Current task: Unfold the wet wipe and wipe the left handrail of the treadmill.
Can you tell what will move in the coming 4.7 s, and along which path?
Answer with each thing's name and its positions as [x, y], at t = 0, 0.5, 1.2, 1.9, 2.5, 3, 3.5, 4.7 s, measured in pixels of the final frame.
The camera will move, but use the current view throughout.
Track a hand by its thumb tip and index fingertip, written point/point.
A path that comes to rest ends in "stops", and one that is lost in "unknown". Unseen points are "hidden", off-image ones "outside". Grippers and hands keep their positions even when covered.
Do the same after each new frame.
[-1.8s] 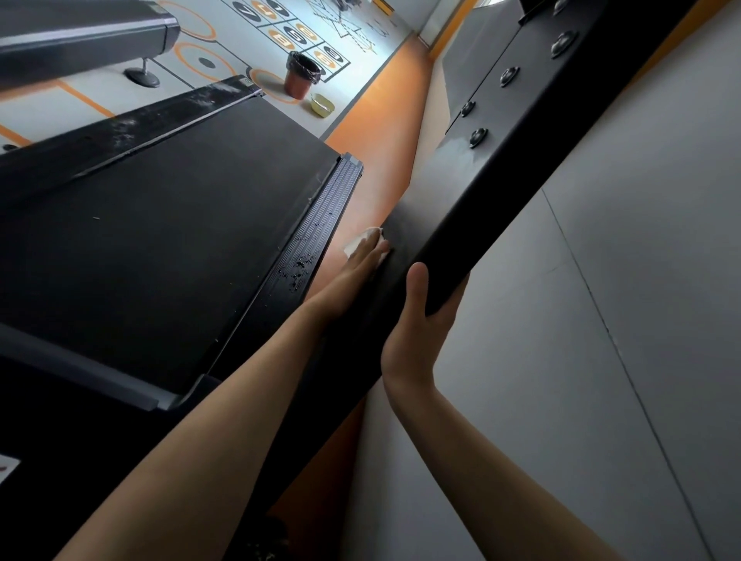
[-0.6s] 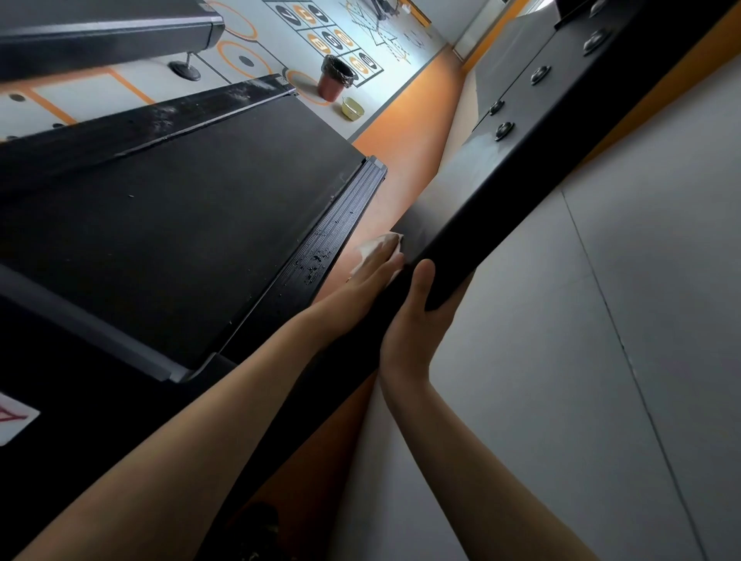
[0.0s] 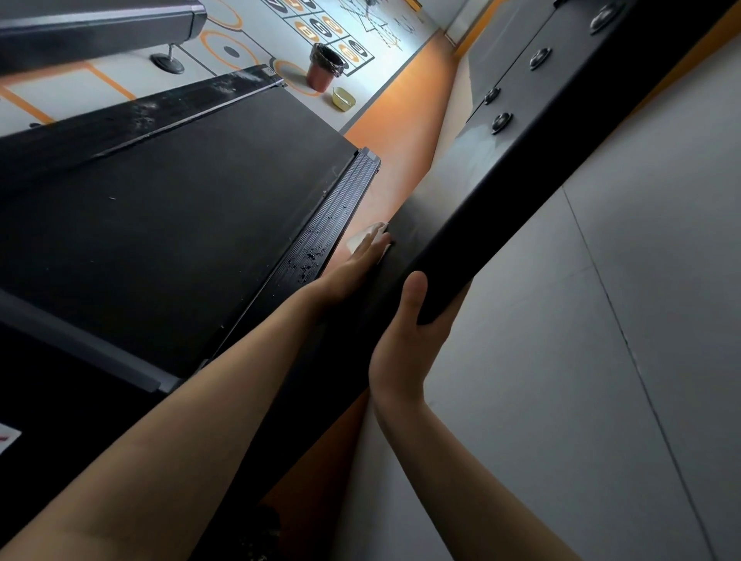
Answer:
white wet wipe: [365, 238] [365, 252] [348, 300] [338, 272] [333, 302] [314, 344] [313, 355] [312, 316]
left hand: [392, 234]/[388, 239] [388, 253]/[391, 242] [356, 310]/[367, 282] [358, 274]/[380, 283] [350, 312]/[374, 335] [329, 348]/[346, 331] [337, 348]/[346, 334] [336, 314]/[343, 318]
right hand: [410, 276]/[457, 256] [411, 276]/[460, 259] [383, 310]/[418, 285] [378, 313]/[421, 295] [377, 313]/[421, 286] [380, 317]/[424, 282] [333, 336]/[405, 300] [337, 329]/[383, 324]

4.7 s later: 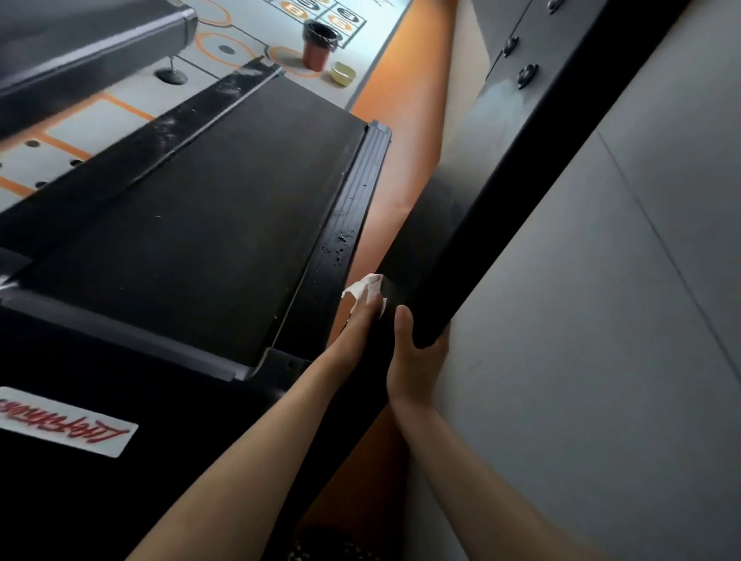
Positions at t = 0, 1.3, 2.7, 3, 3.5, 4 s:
white wet wipe: [365, 291] [353, 335] [339, 328] [334, 350] [330, 373] [323, 353]
left hand: [388, 286]/[391, 290] [371, 341]/[376, 322] [361, 321]/[356, 318] [353, 346]/[358, 340] [344, 372]/[348, 357] [348, 342]/[342, 346]
right hand: [395, 298]/[432, 289] [377, 312]/[424, 284] [369, 339]/[414, 314] [366, 341]/[416, 309] [362, 339]/[416, 307] [367, 345]/[422, 317]

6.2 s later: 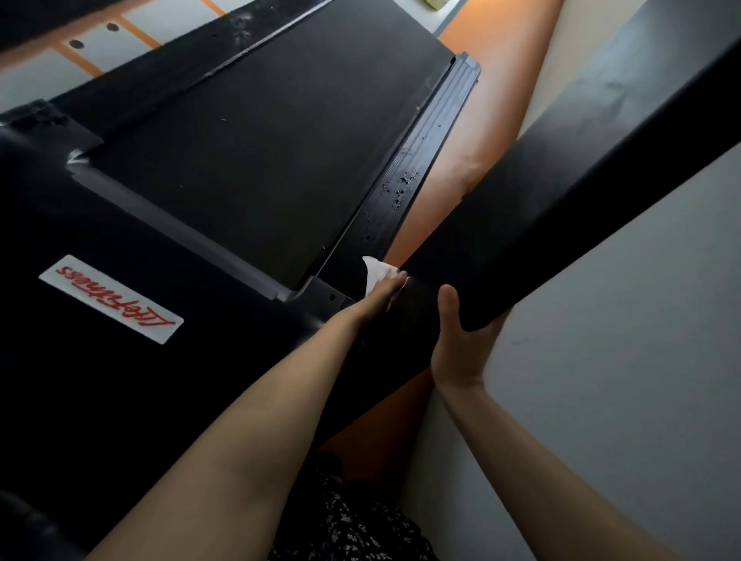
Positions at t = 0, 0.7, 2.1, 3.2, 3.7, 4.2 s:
white wet wipe: [381, 274] [357, 305] [296, 403] [313, 411] [285, 443] [316, 406]
left hand: [403, 269]/[406, 289] [379, 303]/[369, 298] [308, 413]/[315, 399] [345, 404]/[306, 394] [318, 419]/[272, 431] [355, 392]/[298, 397]
right hand: [442, 287]/[497, 263] [446, 281]/[495, 263] [444, 281]/[503, 263] [429, 283]/[505, 256] [425, 286]/[502, 257] [429, 323]/[490, 268]

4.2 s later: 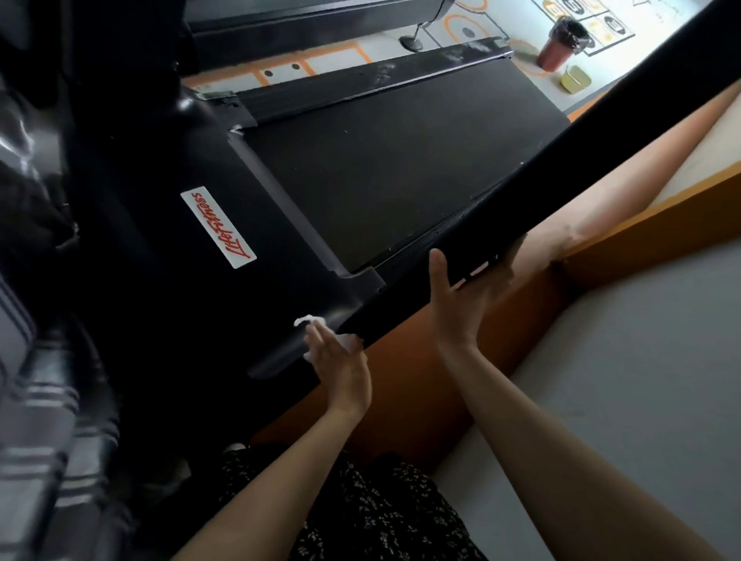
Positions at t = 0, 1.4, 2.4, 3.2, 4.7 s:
white wet wipe: [324, 335] outside outside outside outside
left hand: [362, 337]/[313, 323] outside unknown
right hand: [434, 249]/[514, 234] outside unknown

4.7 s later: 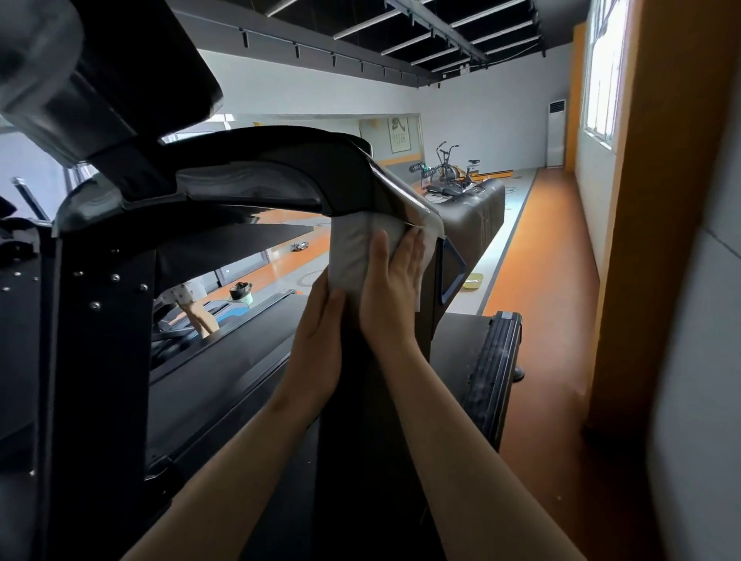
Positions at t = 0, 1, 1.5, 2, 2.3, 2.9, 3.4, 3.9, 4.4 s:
white wet wipe: [373, 257] [396, 279] [404, 305] [371, 383] [411, 360] [394, 431] [399, 458] [417, 436] [401, 519]
left hand: [344, 281]/[342, 262] [335, 306]/[339, 285] [333, 310]/[342, 292] [328, 405]/[345, 386] [336, 413]/[350, 391] [335, 423]/[350, 413] [320, 522]/[351, 528] [321, 523]/[341, 555] [322, 528]/[346, 546]
right hand: [376, 235]/[415, 223] [404, 248]/[432, 234] [382, 305]/[417, 268] [363, 375]/[399, 332] [405, 350]/[422, 326] [363, 421]/[401, 389] [372, 448]/[407, 421] [398, 428]/[422, 409] [373, 515]/[400, 490]

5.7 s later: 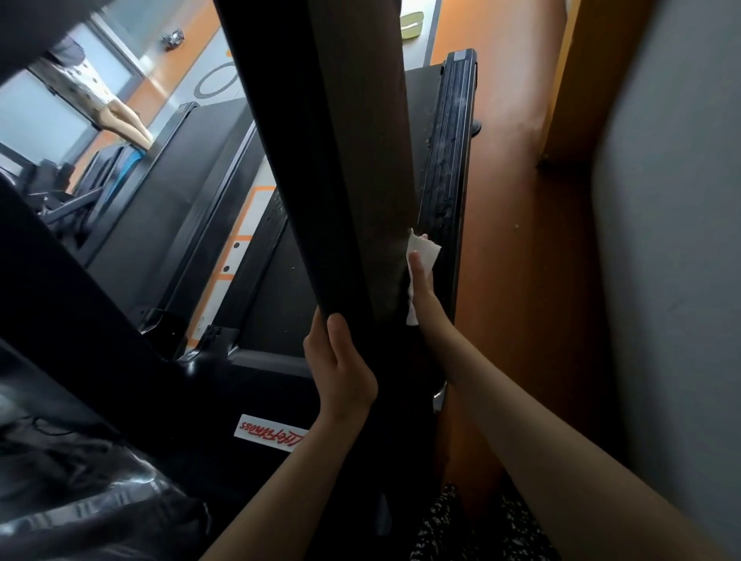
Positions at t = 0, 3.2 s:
white wet wipe: [421, 266] [413, 423]
left hand: [336, 313]/[359, 323] [415, 412]/[387, 386]
right hand: [408, 256]/[410, 249] [396, 403]/[394, 404]

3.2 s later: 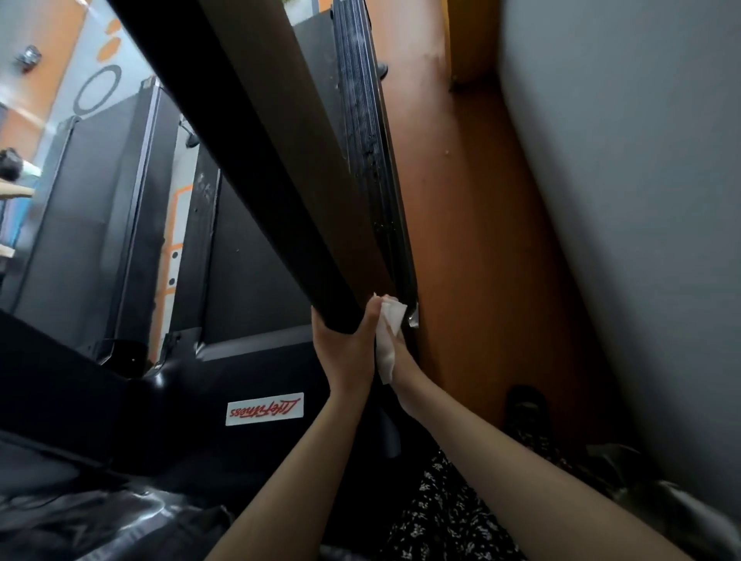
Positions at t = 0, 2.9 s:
white wet wipe: [388, 330] [412, 341]
left hand: [377, 299]/[344, 287] [400, 353]/[347, 332]
right hand: [365, 314]/[365, 321] [381, 327]/[382, 345]

